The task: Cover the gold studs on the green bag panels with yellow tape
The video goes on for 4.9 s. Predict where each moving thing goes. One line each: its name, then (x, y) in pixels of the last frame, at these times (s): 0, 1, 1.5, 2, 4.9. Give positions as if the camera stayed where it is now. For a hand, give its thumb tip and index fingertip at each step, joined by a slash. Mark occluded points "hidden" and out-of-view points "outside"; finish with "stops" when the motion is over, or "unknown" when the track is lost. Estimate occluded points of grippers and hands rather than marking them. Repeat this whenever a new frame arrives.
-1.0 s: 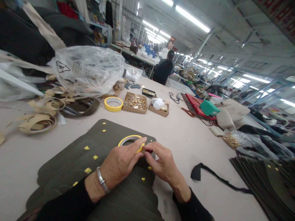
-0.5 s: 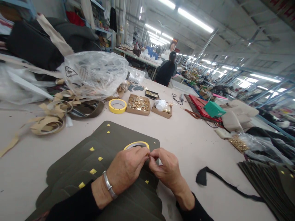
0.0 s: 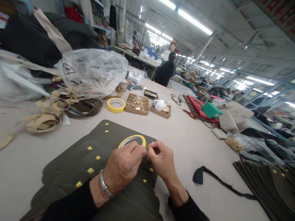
thin yellow tape roll: (133, 143) (109, 120) (73, 103) (67, 130) hidden
stack of green bag panels with yellow tape patches: (101, 169) (101, 169) (105, 197) hidden hidden
left hand: (143, 154)/(145, 157) (117, 131)/(121, 125) (81, 110)/(76, 94) outside/(18, 124) unknown
right hand: (151, 148)/(150, 151) (156, 140)/(155, 140) (154, 142)/(154, 147) unknown

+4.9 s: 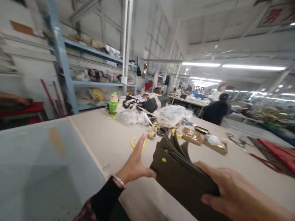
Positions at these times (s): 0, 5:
left hand: (158, 178)/(146, 137) outside

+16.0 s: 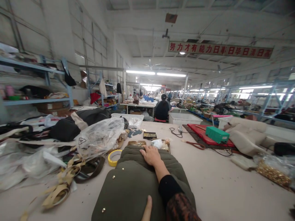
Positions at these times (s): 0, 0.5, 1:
stack of green bag panels with gold studs: (141, 181) (140, 191) (140, 204)

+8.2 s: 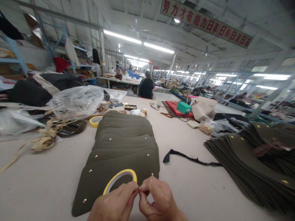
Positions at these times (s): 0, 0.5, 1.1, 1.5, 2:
thin yellow tape roll: (119, 188) (132, 171) (127, 170) stops
right hand: (145, 192)/(141, 198) (152, 170)/(155, 174) (152, 174)/(153, 179) (157, 171)/(157, 168) (153, 174)/(151, 177)

